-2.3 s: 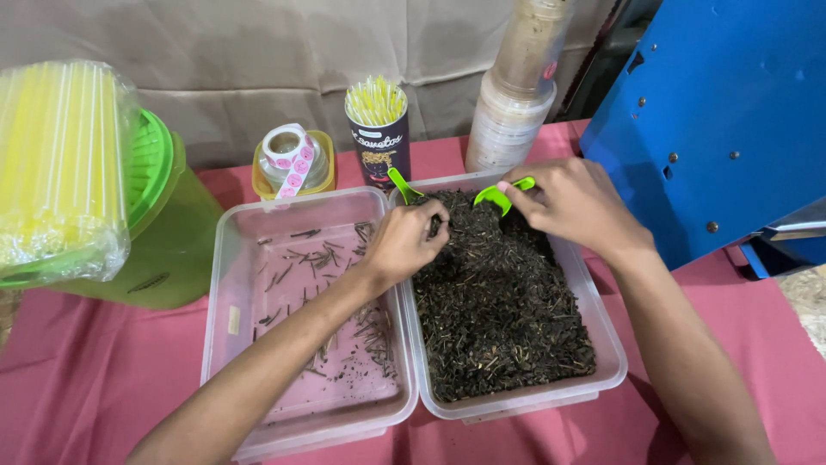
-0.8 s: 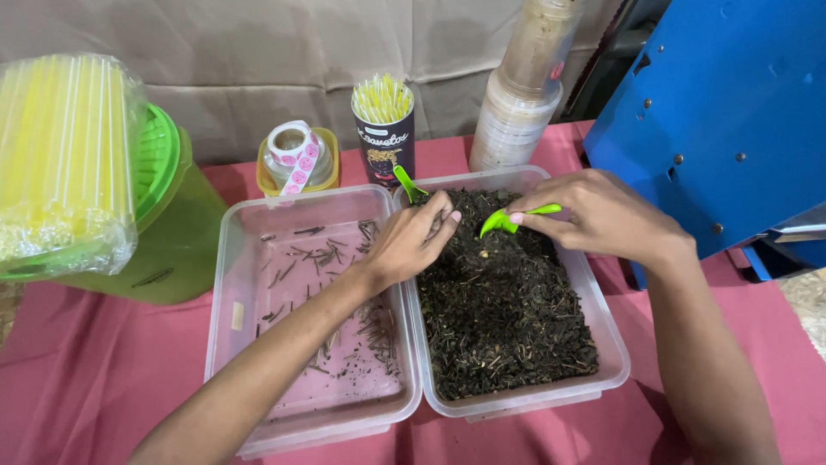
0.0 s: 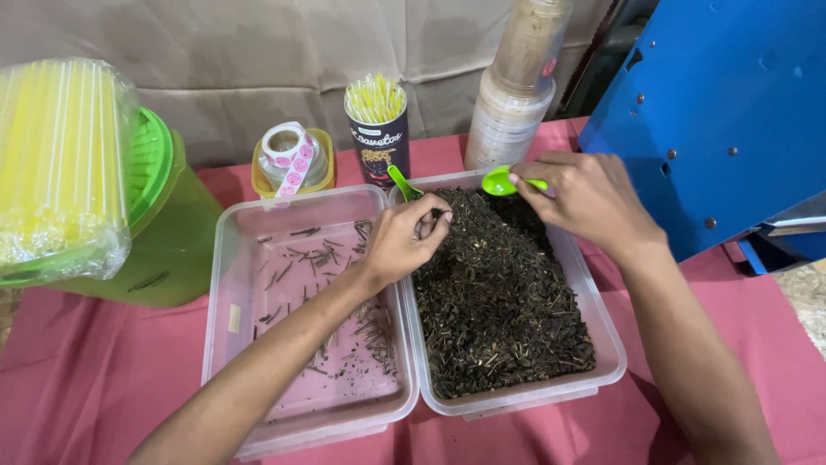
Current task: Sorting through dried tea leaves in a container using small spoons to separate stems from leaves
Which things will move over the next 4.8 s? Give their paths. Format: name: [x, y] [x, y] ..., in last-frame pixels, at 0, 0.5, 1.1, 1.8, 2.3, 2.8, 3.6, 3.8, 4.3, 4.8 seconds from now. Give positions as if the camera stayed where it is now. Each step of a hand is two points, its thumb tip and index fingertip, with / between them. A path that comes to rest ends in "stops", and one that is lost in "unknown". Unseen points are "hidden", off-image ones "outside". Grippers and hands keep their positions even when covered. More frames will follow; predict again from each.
green plastic spoon: [508, 182] [482, 200] [533, 235] [548, 322] [514, 275] [508, 229] [477, 277] [508, 275] [449, 258] [447, 241]
left hand: [446, 223]/[448, 218] [446, 226]/[448, 221] [448, 225]/[451, 223] [448, 231]/[448, 225] [450, 231]/[448, 224] [444, 223]/[447, 217] [438, 208]/[441, 199] [436, 204]/[440, 196] stops
right hand: [516, 186]/[522, 192] [487, 209]/[476, 212] [536, 232]/[513, 209] [541, 330]/[560, 328] [509, 275]/[515, 284] [510, 221]/[513, 237] [479, 272]/[470, 282] [512, 265]/[505, 277] [454, 252]/[450, 270] [456, 237]/[450, 254]

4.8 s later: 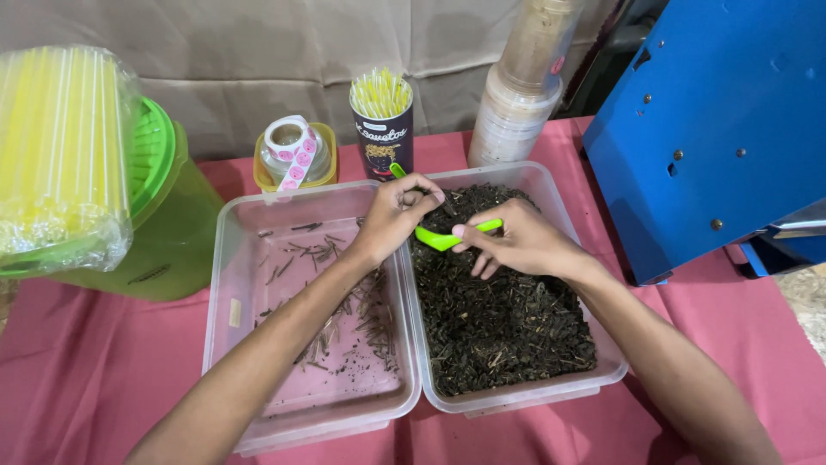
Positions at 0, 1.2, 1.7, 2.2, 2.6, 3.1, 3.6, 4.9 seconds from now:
green plastic spoon: [450, 238] [441, 220] [472, 222] [525, 186] [532, 208] [449, 240] [496, 211] [519, 214]
left hand: [442, 197]/[446, 188] [432, 192]/[437, 187] [435, 196]/[440, 190] [451, 215]/[456, 211] [452, 215]/[457, 214] [442, 200]/[446, 188] [442, 201]/[447, 193] [449, 230]/[461, 225]
right hand: [460, 234]/[454, 250] [475, 228]/[452, 227] [520, 216]/[484, 218] [565, 187]/[540, 163] [558, 205]/[540, 199] [473, 247]/[450, 243] [516, 223]/[498, 209] [536, 198]/[541, 197]

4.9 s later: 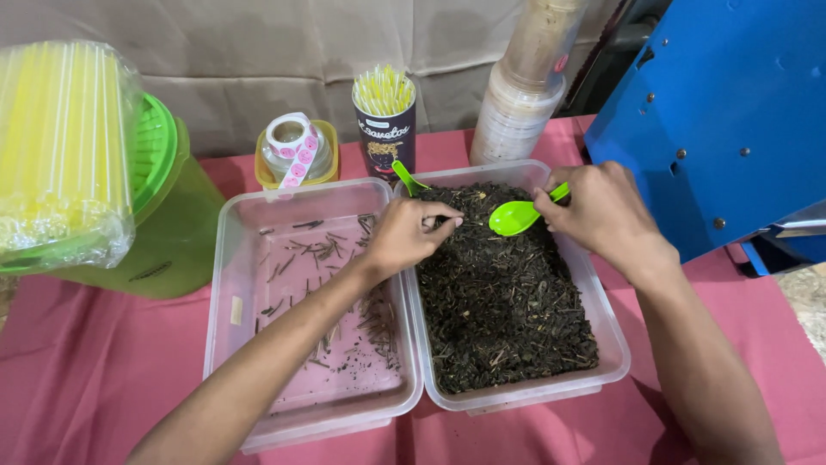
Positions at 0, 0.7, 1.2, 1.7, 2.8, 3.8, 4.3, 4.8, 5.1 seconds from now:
green plastic spoon: [523, 213] [498, 207] [509, 192] [509, 217] [500, 210] [498, 193] stops
right hand: [540, 197]/[545, 196] [511, 201]/[510, 195] [525, 174]/[529, 173] [520, 189]/[525, 192] [510, 183]/[517, 190] [512, 174]/[514, 176] stops

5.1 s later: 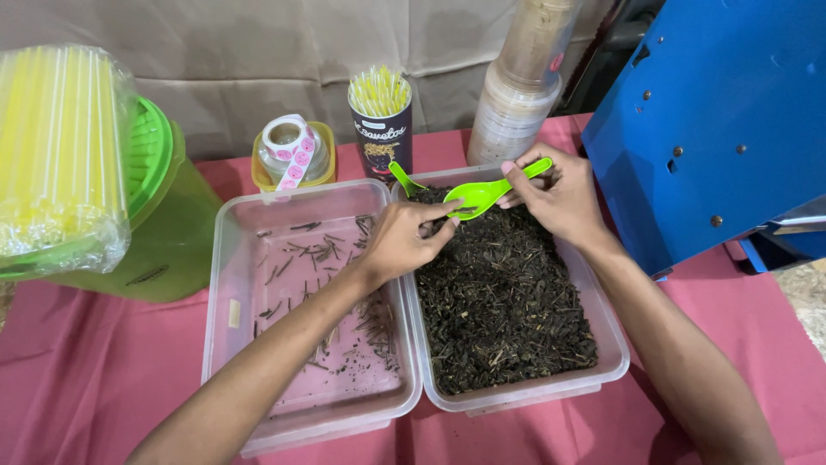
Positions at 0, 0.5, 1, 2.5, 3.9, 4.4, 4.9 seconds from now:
green plastic spoon: [490, 191] [490, 192] [491, 195] [488, 195] [403, 220] [528, 172] [508, 202]
left hand: [454, 231]/[467, 212] [452, 226]/[462, 215] [449, 226]/[461, 214] [453, 229]/[465, 216] [357, 246]/[357, 238] [457, 259]/[454, 243] [453, 234]/[453, 224]
right hand: [505, 169]/[509, 176] [504, 172]/[508, 179] [503, 174]/[506, 179] [501, 173]/[505, 182] [414, 204]/[418, 203] [532, 155]/[542, 151] [504, 206]/[509, 206]

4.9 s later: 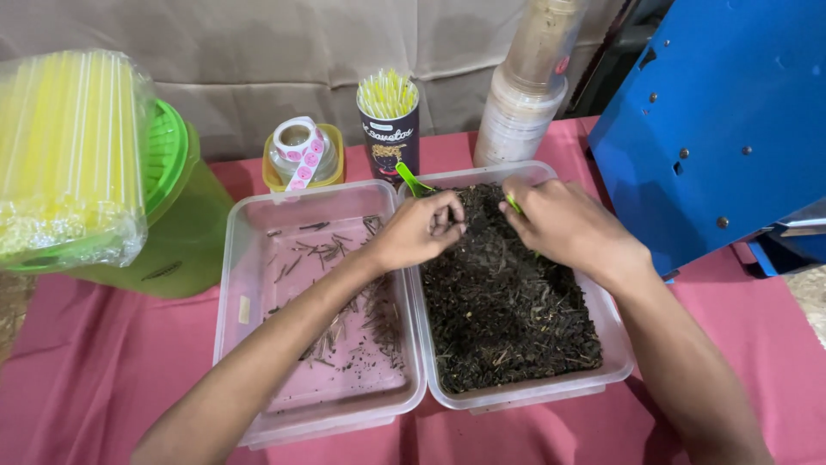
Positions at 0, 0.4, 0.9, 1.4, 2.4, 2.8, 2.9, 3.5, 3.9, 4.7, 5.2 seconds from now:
green plastic spoon: [514, 204] [526, 190] [526, 197] [509, 213] [568, 286] [558, 263] [548, 251] [523, 209] [515, 190] [523, 217] [517, 191]
left hand: [459, 235]/[459, 225] [466, 219]/[438, 238] [466, 234]/[436, 246] [464, 237]/[431, 246] [462, 244]/[431, 250] [462, 246]/[430, 252] [462, 246]/[431, 254] [462, 232]/[440, 245] [460, 236]/[442, 246] [463, 228]/[451, 246] [460, 229]/[457, 227]
right hand: [509, 208]/[514, 208] [529, 180]/[532, 175] [524, 210]/[532, 213] [507, 190]/[510, 188] [530, 269]/[540, 271] [545, 242]/[519, 207] [540, 227]/[517, 193] [512, 214]/[503, 208] [533, 205]/[514, 202] [530, 205]/[529, 202] [537, 209]/[525, 195]

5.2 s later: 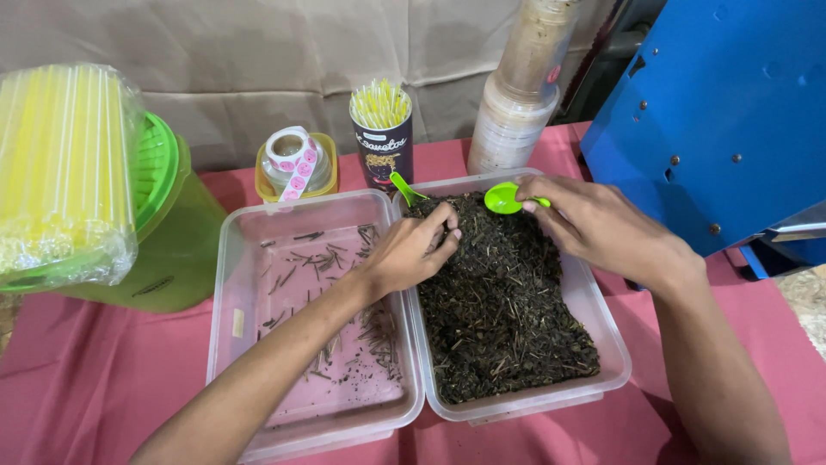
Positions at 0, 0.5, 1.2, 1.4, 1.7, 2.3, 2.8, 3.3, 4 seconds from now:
green plastic spoon: [511, 199] [518, 213] [510, 221] [510, 223] [509, 220] [508, 228] [508, 229] [509, 218] [513, 215]
left hand: [454, 237]/[452, 235] [457, 237]/[453, 237] [465, 241]/[451, 238] [467, 245]/[451, 239] [469, 248]/[456, 239] [468, 246]/[470, 229] [456, 246]/[468, 240] [459, 247]/[469, 231] [461, 243]/[473, 237]

